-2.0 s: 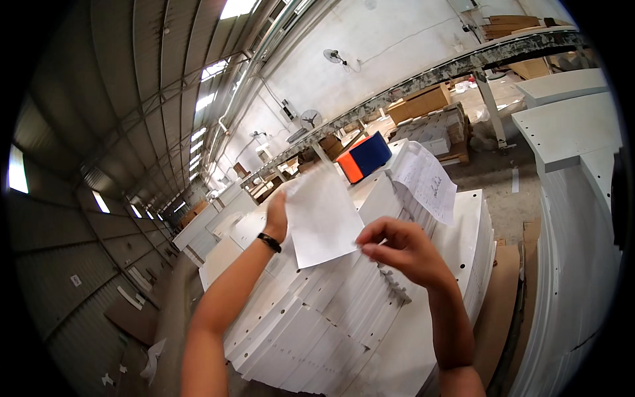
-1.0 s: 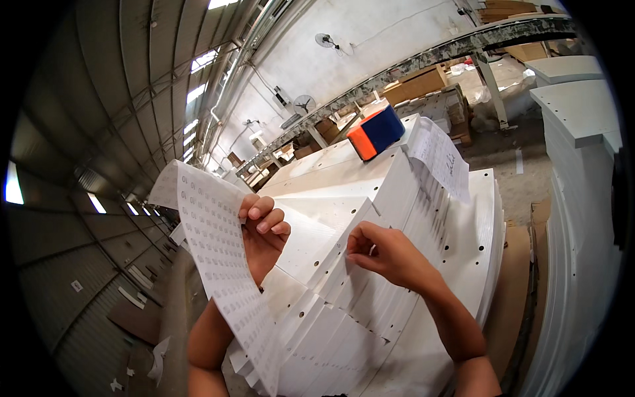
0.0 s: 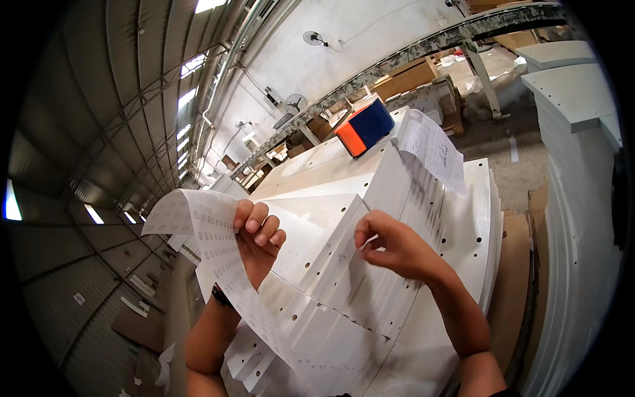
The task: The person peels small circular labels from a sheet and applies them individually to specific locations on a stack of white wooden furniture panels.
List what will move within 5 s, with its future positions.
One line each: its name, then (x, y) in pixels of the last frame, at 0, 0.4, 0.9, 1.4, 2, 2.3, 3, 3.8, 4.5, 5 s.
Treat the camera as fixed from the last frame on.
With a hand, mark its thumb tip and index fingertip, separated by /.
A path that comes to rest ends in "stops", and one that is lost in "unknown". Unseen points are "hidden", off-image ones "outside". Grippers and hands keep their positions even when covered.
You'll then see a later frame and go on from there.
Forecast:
white sheet of round number labels: (226, 263) (265, 251) (239, 228) (273, 249) (275, 252) (325, 272) (325, 301) (330, 307) stops
left hand: (227, 208)/(236, 227) (246, 212)/(254, 220) (220, 207)/(228, 207) (242, 207)/(249, 210) (243, 205)/(247, 210) (246, 209)/(268, 210) (290, 240)/(293, 236) (322, 259)/(327, 251) (331, 271)/(337, 253) (320, 257)/(327, 256)
right hand: (363, 252)/(361, 243) (358, 266)/(352, 262) (363, 262)/(360, 259) (360, 253)/(360, 250) (359, 264)/(356, 261) (363, 247)/(368, 242) (358, 256)/(355, 236) (361, 253)/(359, 236) (357, 259)/(354, 249) (364, 259)/(351, 246)

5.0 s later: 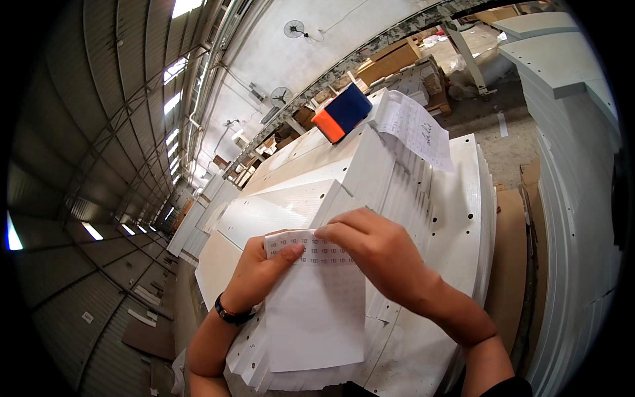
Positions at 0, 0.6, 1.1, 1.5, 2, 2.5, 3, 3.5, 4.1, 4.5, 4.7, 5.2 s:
white sheet of round number labels: (316, 301) (183, 297) (196, 290) (200, 290) (210, 292) (223, 288) (241, 277) (307, 303) (327, 293) (326, 296) (301, 282) (291, 282)
left hand: (301, 246)/(310, 245) (157, 231)/(179, 198) (168, 238)/(200, 205) (174, 237)/(206, 203) (179, 239)/(214, 207) (200, 229)/(225, 205) (221, 219)/(240, 211) (271, 237)/(279, 233) (298, 244)/(297, 237) (292, 241)/(292, 236) (257, 221)/(263, 221) (236, 221)/(250, 214)
right hand: (345, 245)/(329, 233) (355, 245)/(357, 240) (364, 231)/(368, 227) (354, 243)/(358, 235) (350, 250)/(353, 245) (359, 257)/(353, 253) (354, 250)/(354, 250) (366, 217)/(374, 218) (358, 236)/(360, 226) (360, 237)/(364, 232) (368, 238)/(373, 232) (361, 268)/(367, 264)

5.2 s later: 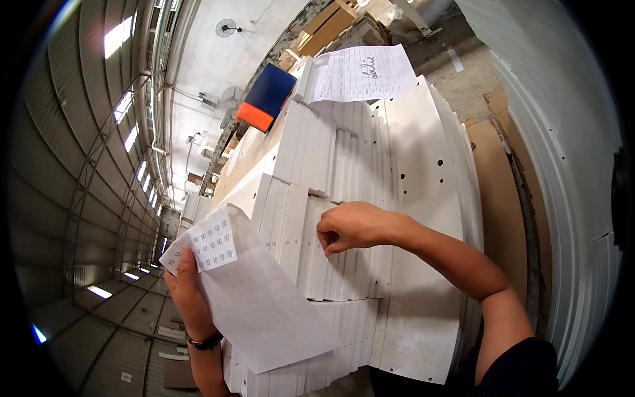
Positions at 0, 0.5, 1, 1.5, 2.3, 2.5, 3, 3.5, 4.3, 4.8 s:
white sheet of round number labels: (253, 293) (251, 299) (284, 302) (280, 307) (275, 323) (275, 324) (290, 320) (294, 319) (302, 320) (300, 324)
left hand: (179, 250)/(193, 237) (172, 258)/(187, 243) (250, 266)/(247, 250) (255, 262)/(247, 241) (237, 264)/(230, 279) (230, 270)/(232, 279) (264, 273)/(250, 269) (250, 266)/(256, 267) (264, 276)/(266, 263) (260, 282)/(266, 267)
right hand: (331, 253)/(336, 247) (336, 250)/(338, 245) (328, 196)/(341, 189) (277, 271)/(265, 235) (269, 290)/(247, 253) (270, 285)/(243, 248) (279, 274)/(250, 243) (275, 266)/(280, 253) (278, 271)/(267, 257) (280, 277)/(265, 265)

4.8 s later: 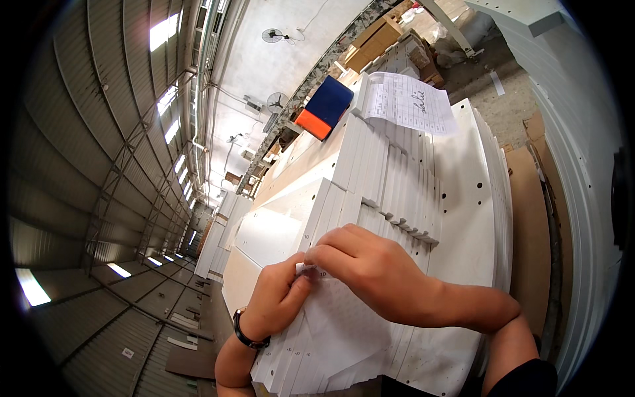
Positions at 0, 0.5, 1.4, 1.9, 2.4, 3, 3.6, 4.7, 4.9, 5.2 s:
white sheet of round number labels: (342, 320) (351, 312) (316, 359) (327, 360) (328, 352) (331, 348) (332, 355) (340, 313) stops
left hand: (309, 277)/(316, 264) (290, 259)/(309, 255) (265, 306)/(273, 316) (282, 316)/(286, 323) (285, 308)/(288, 316) (287, 306)/(290, 314) (290, 314)/(294, 320) (302, 277)/(303, 252) (308, 273)/(310, 252) (315, 275)/(319, 257)
right hand: (334, 272)/(322, 259) (333, 270)/(320, 260) (383, 266)/(386, 263) (387, 255)/(392, 250) (395, 246)/(396, 239) (408, 239)/(405, 235) (394, 262)/(392, 258) (355, 255)/(349, 243) (354, 252)/(349, 238) (350, 262)/(344, 249)

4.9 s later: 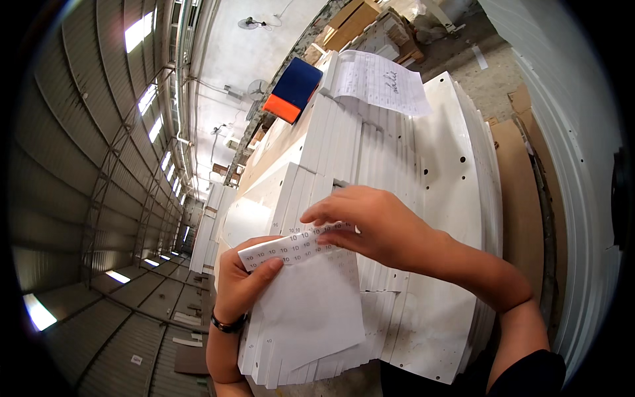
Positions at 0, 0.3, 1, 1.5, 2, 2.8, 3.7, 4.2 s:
white sheet of round number labels: (308, 296) (309, 300) (310, 294) (289, 273) (289, 275) (293, 278) (292, 277) (298, 279)
left hand: (279, 263)/(281, 240) (287, 264)/(290, 245) (255, 245)/(260, 229) (225, 232)/(231, 222) (227, 238)/(229, 224) (235, 241)/(237, 231) (237, 242)/(238, 233) (242, 243)/(241, 230)
right hand: (322, 238)/(317, 224) (319, 249)/(310, 236) (327, 254)/(311, 247) (389, 243)/(391, 238) (390, 229)/(397, 223) (391, 251)/(390, 246) (395, 254)/(392, 250) (394, 232)/(395, 234)

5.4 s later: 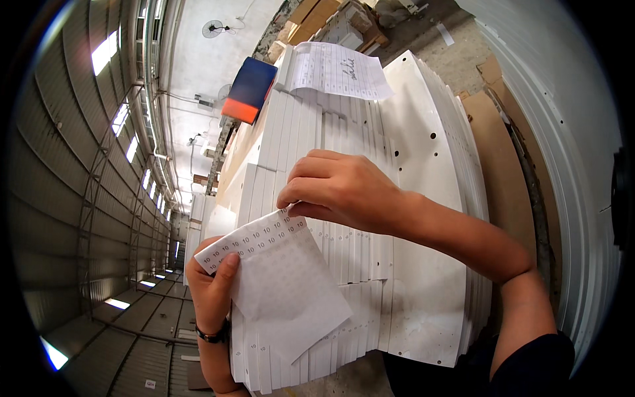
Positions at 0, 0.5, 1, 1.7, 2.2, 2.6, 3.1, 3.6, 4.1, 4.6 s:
white sheet of round number labels: (281, 281) (282, 283) (280, 287) (272, 282) (277, 289) (277, 286) (278, 288) (281, 289) (282, 294) (285, 300)
left hand: (235, 256)/(233, 242) (235, 255)/(234, 244) (235, 254)/(234, 243) (216, 254)/(214, 242) (224, 264)/(221, 251) (220, 262)/(217, 249) (227, 262)/(227, 250) (231, 260)/(228, 249) (249, 261)/(247, 249) (251, 257)/(248, 241)
right hand: (295, 215)/(294, 203) (297, 214)/(297, 206) (312, 223)/(315, 216) (384, 237)/(383, 233) (380, 232)/(381, 225) (388, 242)/(388, 238) (385, 235)/(385, 232) (385, 240)/(385, 237) (342, 188)/(352, 184) (280, 266)/(253, 240)

